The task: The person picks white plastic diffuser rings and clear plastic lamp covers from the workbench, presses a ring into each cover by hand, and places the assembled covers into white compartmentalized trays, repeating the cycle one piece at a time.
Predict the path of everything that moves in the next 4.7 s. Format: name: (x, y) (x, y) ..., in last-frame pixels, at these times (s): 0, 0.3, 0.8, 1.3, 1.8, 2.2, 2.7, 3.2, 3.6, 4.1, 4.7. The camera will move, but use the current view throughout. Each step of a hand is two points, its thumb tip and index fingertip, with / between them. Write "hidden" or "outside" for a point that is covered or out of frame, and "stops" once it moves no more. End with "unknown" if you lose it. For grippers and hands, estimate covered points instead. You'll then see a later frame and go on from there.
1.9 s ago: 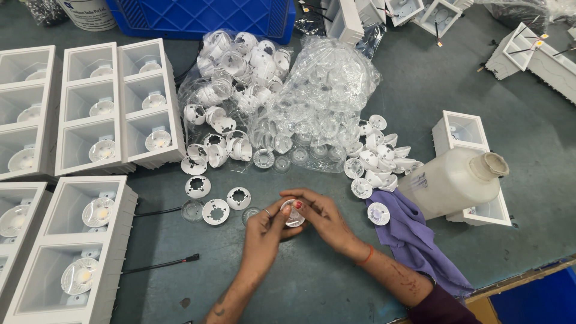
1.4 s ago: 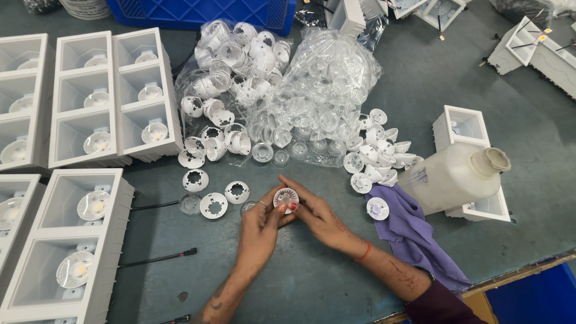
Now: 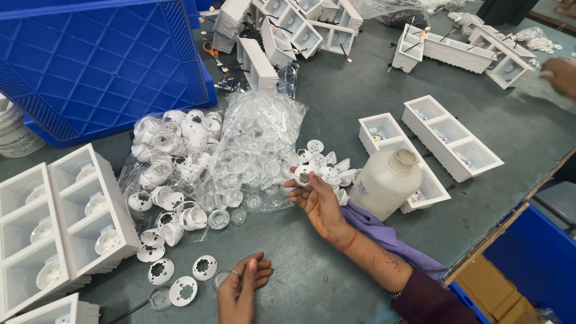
white ring with clear lens: (304, 176) (306, 178) (303, 174) (320, 157) hidden hidden hidden hidden hidden hidden hidden
bunch of white plastic rings: hidden hidden hidden hidden hidden hidden hidden (192, 208) (180, 215) (230, 248) (243, 251)
left hand: (252, 263)/(260, 257) (250, 261)/(262, 258) (251, 261)/(261, 257) (266, 265)/(267, 257) (230, 258)/(226, 249) (179, 260)/(168, 248) (218, 210)/(190, 190) (205, 201)/(185, 189) (182, 214)/(172, 202) (227, 249)/(221, 232) (214, 248)/(217, 238)
right hand: (314, 173)/(293, 171) (320, 171)/(300, 172) (312, 173)/(304, 162) (322, 167)/(317, 149) (294, 207)/(274, 195) (288, 203)/(278, 181) (290, 206)/(278, 187) (293, 200)/(285, 183) (296, 198)/(287, 181) (293, 198)/(286, 182) (273, 226)/(271, 216)

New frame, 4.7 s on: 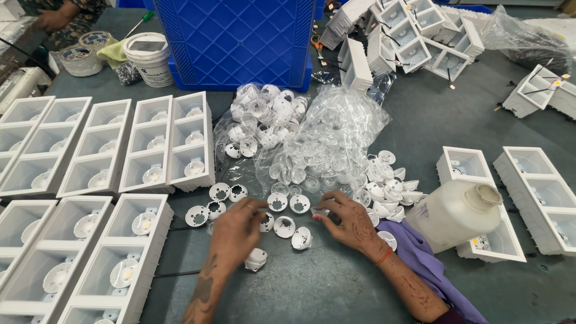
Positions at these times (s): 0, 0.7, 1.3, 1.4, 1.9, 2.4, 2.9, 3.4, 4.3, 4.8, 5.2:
white plastic diffuser ring: (301, 238) (296, 232) (298, 224) (298, 224) (308, 217) (300, 226) (286, 217) (291, 219) (291, 219) (294, 231) (293, 236)
clear plastic lamp cover: (320, 211) (314, 213) (311, 204) (311, 204) (310, 206) (310, 208) (310, 210) (308, 219) (295, 223) (293, 230) (290, 235)
bunch of white plastic rings: (284, 227) (284, 225) (265, 212) stops
left hand: (263, 214)/(267, 207) (292, 245)/(291, 234) (291, 235)/(286, 229) (290, 231)/(284, 228) (267, 217)/(262, 211) (281, 220)/(296, 211) (273, 216)/(285, 205) (281, 222)/(288, 206) (279, 221)/(287, 204) (277, 219)/(295, 217) (276, 218)/(290, 224)
right hand: (316, 218)/(318, 209) (316, 219)/(309, 209) (300, 239)/(296, 216) (303, 235)/(297, 213) (305, 230)/(307, 203) (300, 241)/(298, 221) (306, 222)/(305, 194) (304, 235)/(306, 204) (301, 238)/(299, 211) (298, 245)/(295, 215) (295, 251)/(292, 221)

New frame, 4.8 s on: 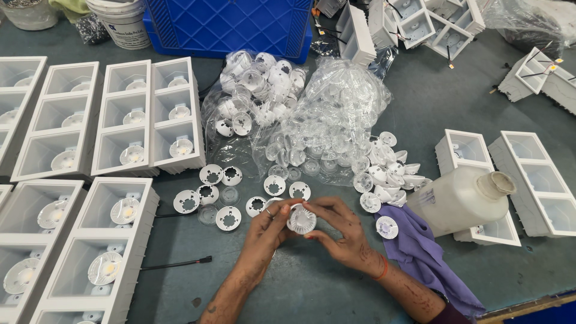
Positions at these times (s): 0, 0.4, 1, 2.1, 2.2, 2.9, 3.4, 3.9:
white plastic diffuser ring: (301, 219) (298, 225) (301, 223) (301, 228) (301, 229) (303, 232) (302, 232) (299, 224)
clear plastic lamp cover: (301, 220) (298, 225) (301, 223) (301, 228) (301, 229) (303, 232) (302, 232) (300, 223)
left hand: (284, 208)/(301, 205) (283, 206)/(296, 212) (286, 208)/(305, 207) (300, 223)/(307, 211) (300, 226)/(304, 213) (301, 228)/(306, 221) (300, 227)/(305, 221) (297, 226)/(300, 213)
right hand: (307, 235)/(305, 204) (304, 241)/(301, 210) (307, 240)/(301, 208) (311, 223)/(302, 202) (309, 223)/(301, 203) (306, 224)/(294, 213) (306, 223)/(292, 211) (304, 228)/(292, 202)

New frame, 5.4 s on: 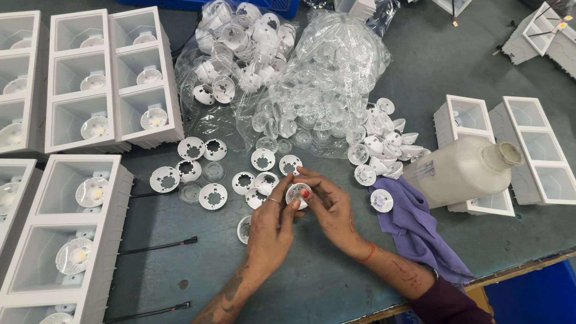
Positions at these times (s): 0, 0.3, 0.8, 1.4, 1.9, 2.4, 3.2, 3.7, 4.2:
white plastic diffuser ring: (299, 195) (293, 196) (294, 196) (297, 193) (296, 193) (293, 192) (283, 182) (291, 181) (300, 192)
left hand: (296, 201)/(291, 176) (288, 197)/(291, 183) (291, 198)/(291, 188) (293, 197)/(296, 184) (299, 202)/(298, 185) (296, 201)/(295, 183) (279, 189)/(281, 169) (289, 197)/(292, 172) (289, 196)/(297, 175)
right hand: (304, 192)/(296, 180) (296, 200)/(284, 176) (298, 197)/(284, 180) (298, 199)/(285, 178) (299, 212)/(293, 180) (306, 207)/(299, 179) (301, 208)/(298, 177) (298, 208)/(301, 174) (298, 211)/(307, 177)

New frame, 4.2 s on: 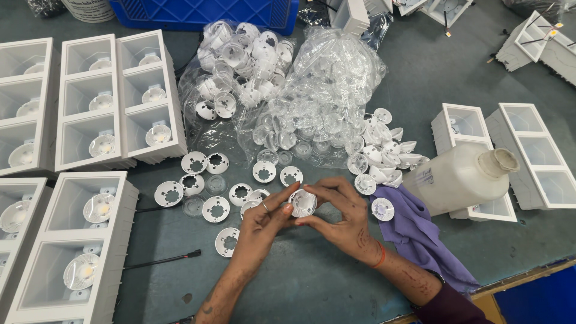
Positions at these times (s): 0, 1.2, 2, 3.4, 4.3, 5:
white plastic diffuser ring: (301, 202) (304, 207) (297, 210) (295, 208) (374, 143) hidden
clear plastic lamp cover: (303, 203) (304, 207) (297, 210) (295, 208) (374, 143) hidden
bunch of white plastic rings: (256, 202) (256, 202) (256, 202) (256, 202) (274, 208) (277, 212)
left hand: (290, 206)/(297, 186) (287, 206)/(302, 191) (292, 208)/(302, 197) (290, 214)/(290, 190) (254, 202)/(257, 193) (263, 213)/(266, 190)
right hand: (299, 221)/(307, 186) (296, 227)/(311, 193) (295, 230)/(290, 188) (302, 209)/(292, 190) (356, 156)/(363, 137) (313, 192)/(304, 164)

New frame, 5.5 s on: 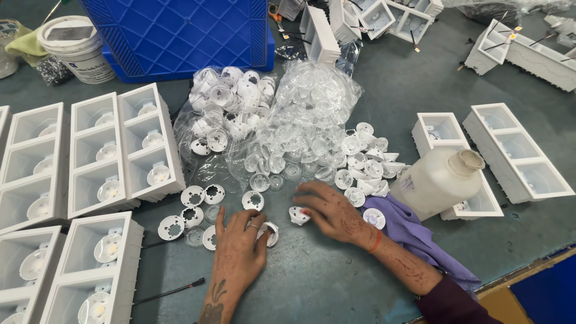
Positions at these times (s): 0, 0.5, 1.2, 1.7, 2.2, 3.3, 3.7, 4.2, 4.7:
white plastic diffuser ring: (299, 215) (299, 230) (299, 230) (287, 224) (285, 222) (295, 227) (295, 226) (295, 228) (294, 231)
clear plastic lamp cover: hidden (321, 176) (307, 196) (305, 205) (299, 219) (296, 226) (296, 226) (296, 228) (295, 231)
bunch of white plastic rings: (266, 234) (246, 237) stops
left hand: (267, 234)/(264, 217) (250, 240)/(245, 218) (297, 247)/(301, 235) (291, 241)/(285, 229) (291, 235)/(275, 206) (282, 230)/(293, 209) (283, 229)/(293, 207) (281, 230)/(294, 210) (289, 233)/(296, 214)
right hand: (306, 213)/(297, 201) (321, 193)/(315, 171) (308, 209)/(303, 191) (307, 221)/(303, 188) (302, 234)/(292, 204) (298, 246)/(296, 211) (298, 243)/(297, 211) (297, 247)/(296, 218) (294, 254)/(294, 219)

